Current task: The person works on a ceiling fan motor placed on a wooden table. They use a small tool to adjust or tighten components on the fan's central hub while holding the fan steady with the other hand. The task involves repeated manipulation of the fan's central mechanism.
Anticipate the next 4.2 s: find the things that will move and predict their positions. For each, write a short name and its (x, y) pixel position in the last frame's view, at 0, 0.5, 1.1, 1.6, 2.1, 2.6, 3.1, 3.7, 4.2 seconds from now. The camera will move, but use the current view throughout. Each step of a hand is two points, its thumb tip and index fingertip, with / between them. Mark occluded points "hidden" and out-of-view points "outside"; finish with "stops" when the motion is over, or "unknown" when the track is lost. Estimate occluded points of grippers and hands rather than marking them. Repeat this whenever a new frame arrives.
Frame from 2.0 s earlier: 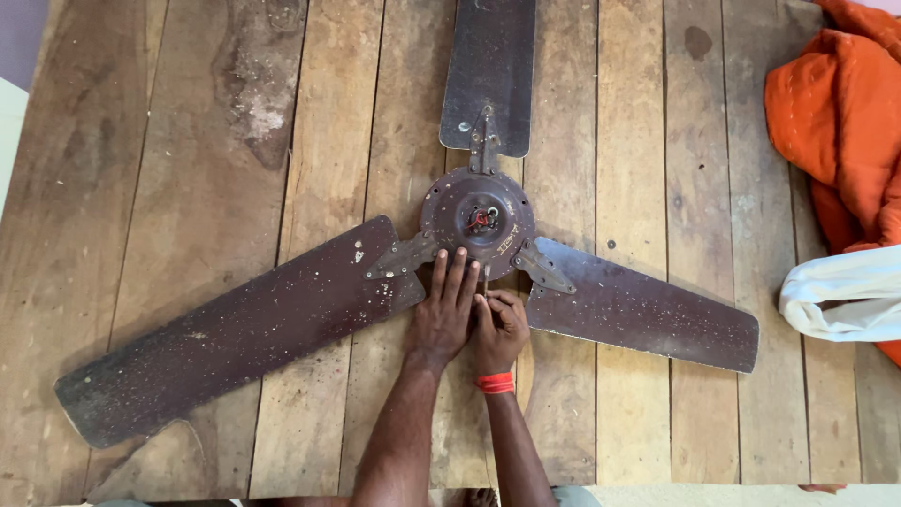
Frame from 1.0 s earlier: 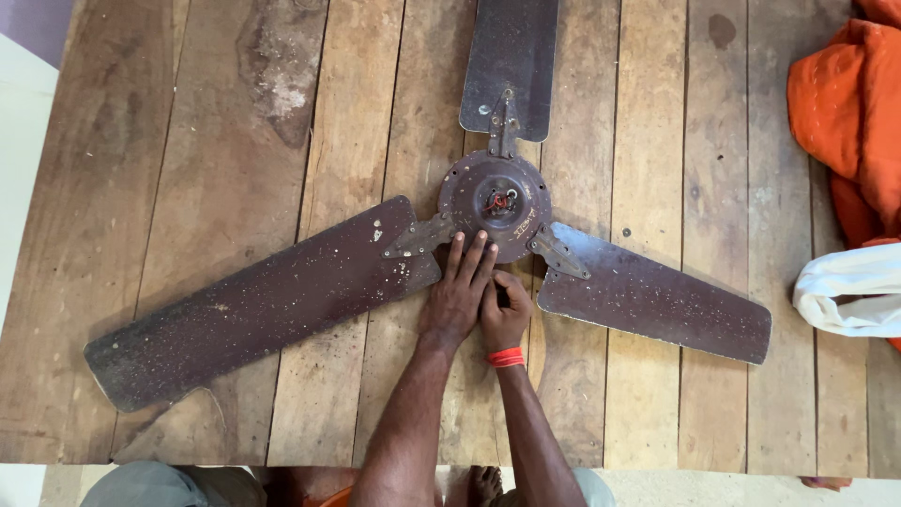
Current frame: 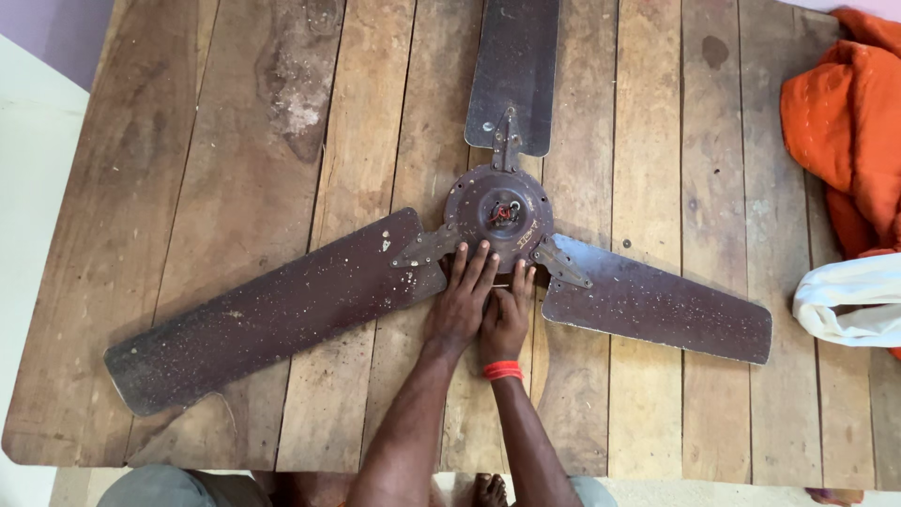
small thin metal tool: (500, 286) (497, 284) (465, 259) (432, 234) (447, 240) hidden hidden hidden (452, 234)
left hand: (484, 292)/(494, 255) (485, 287)/(493, 257) (507, 255)/(510, 238) (432, 235)/(428, 230) (453, 242)/(447, 237) (453, 243)/(444, 243) (447, 234)/(468, 201) (452, 233)/(468, 207) (459, 243)/(454, 224)
right hand: (494, 291)/(492, 290) (491, 285)/(501, 261) (462, 296)/(503, 265) (458, 286)/(477, 290) (459, 286)/(476, 285) stops

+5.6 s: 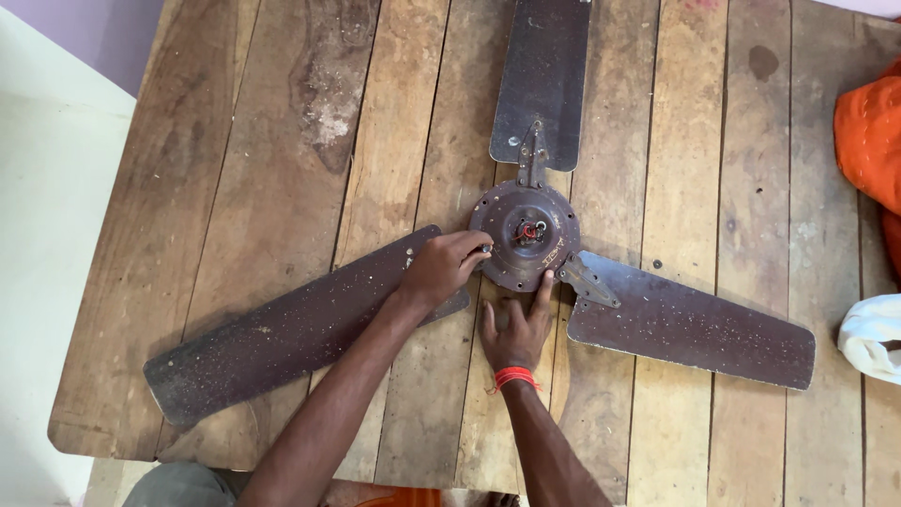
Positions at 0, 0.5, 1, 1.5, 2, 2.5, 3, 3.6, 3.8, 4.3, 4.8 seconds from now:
small thin metal tool: (484, 249) (483, 249) (489, 267) (483, 249) (479, 255) (482, 245) (466, 242) (467, 234) stops
left hand: (489, 253)/(489, 238) (483, 254)/(492, 233) (496, 269)/(496, 257) (495, 253)/(488, 241) (486, 258)/(488, 244) (488, 248)/(493, 229) (468, 246)/(465, 234) (466, 237)/(471, 220) stops

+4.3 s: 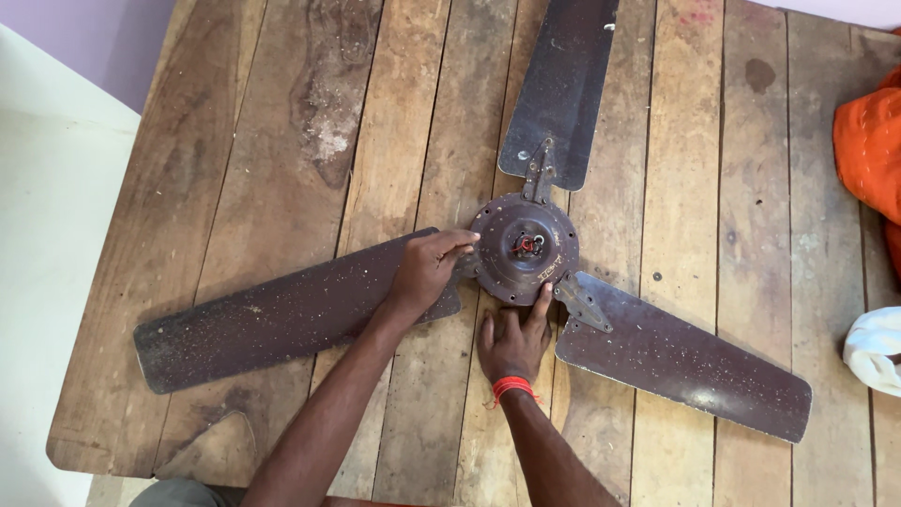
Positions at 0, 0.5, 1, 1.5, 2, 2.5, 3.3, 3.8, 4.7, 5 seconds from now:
left hand: (467, 248)/(474, 233) (464, 248)/(475, 232) (475, 249)/(474, 237) (468, 251)/(480, 235) (474, 250)/(481, 233) (474, 254)/(473, 240) (474, 251)/(464, 236) (465, 252)/(466, 236) (456, 242)/(460, 240) (453, 250)/(448, 249)

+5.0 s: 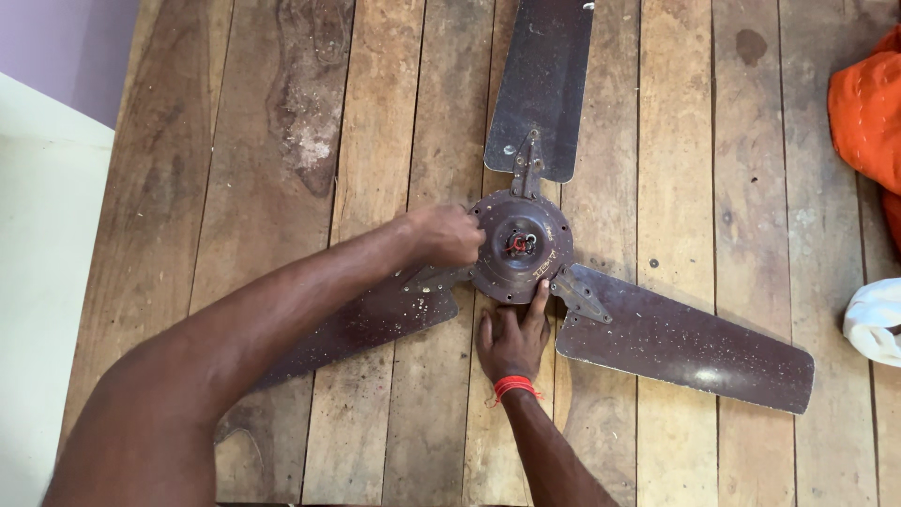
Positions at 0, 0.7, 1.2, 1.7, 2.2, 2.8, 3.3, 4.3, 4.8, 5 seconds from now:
left hand: (453, 247)/(448, 246) (459, 252)/(453, 250) (465, 259)/(464, 254) (463, 260)/(465, 234) (452, 261)/(464, 251) (449, 244)/(455, 239) (452, 246)/(462, 243) (466, 251)/(460, 246) (462, 254)/(462, 239) (463, 246)/(467, 237)

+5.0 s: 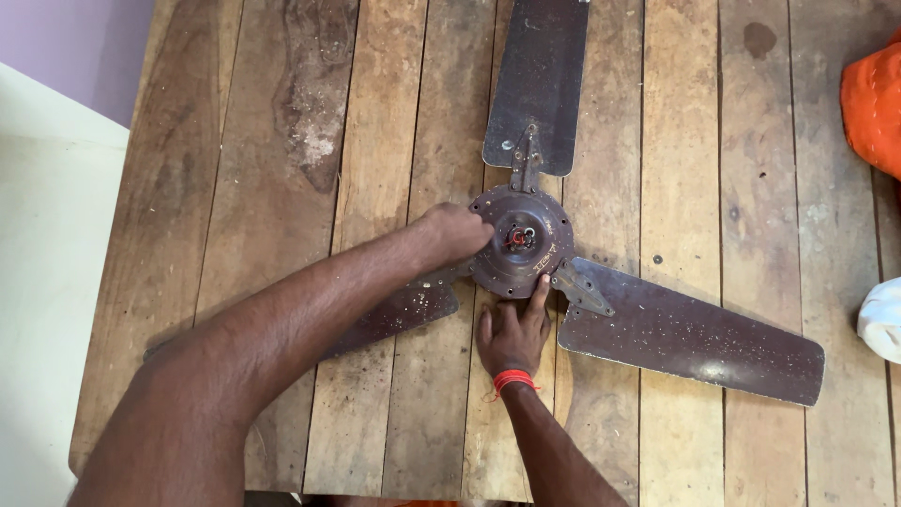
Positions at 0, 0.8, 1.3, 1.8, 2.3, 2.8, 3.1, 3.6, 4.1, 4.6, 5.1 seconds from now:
left hand: (462, 247)/(466, 239) (463, 248)/(462, 250) (476, 260)/(481, 261) (475, 247)/(477, 248) (472, 248)/(476, 238) (501, 245)/(501, 238) (503, 236)/(504, 232) (505, 239)/(505, 226) (504, 228)/(511, 222) (511, 245)/(513, 227) (502, 248)/(523, 235)

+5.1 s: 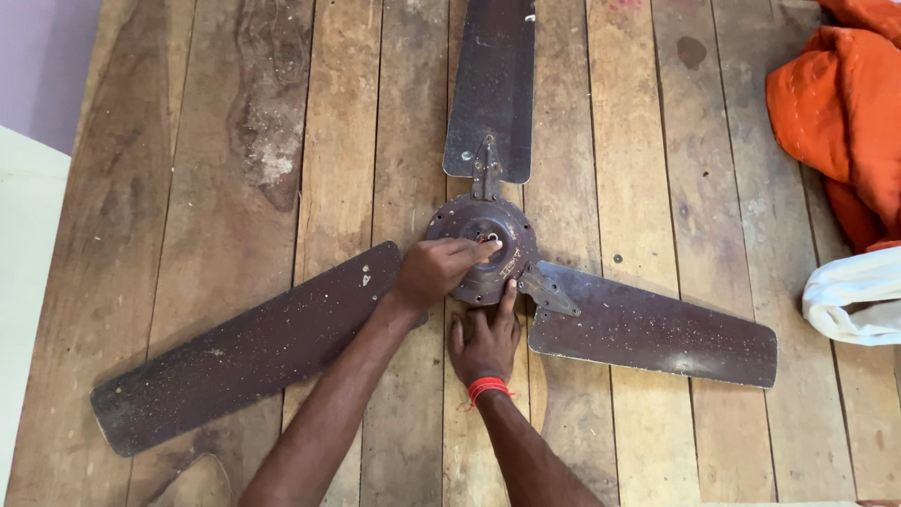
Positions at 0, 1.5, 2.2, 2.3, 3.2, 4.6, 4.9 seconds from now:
small thin metal tool: hidden hidden hidden (481, 261) (482, 308) stops
left hand: (475, 256)/(495, 241) (480, 246)/(474, 232) (471, 243)/(469, 234) (466, 254)/(464, 247) (468, 318)/(471, 290) (368, 302)/(425, 315) (420, 295)/(437, 298)
right hand: (456, 322)/(468, 313) (455, 318)/(469, 313) (457, 316)/(469, 308) (458, 317)/(470, 310) (478, 315)/(477, 312) stops

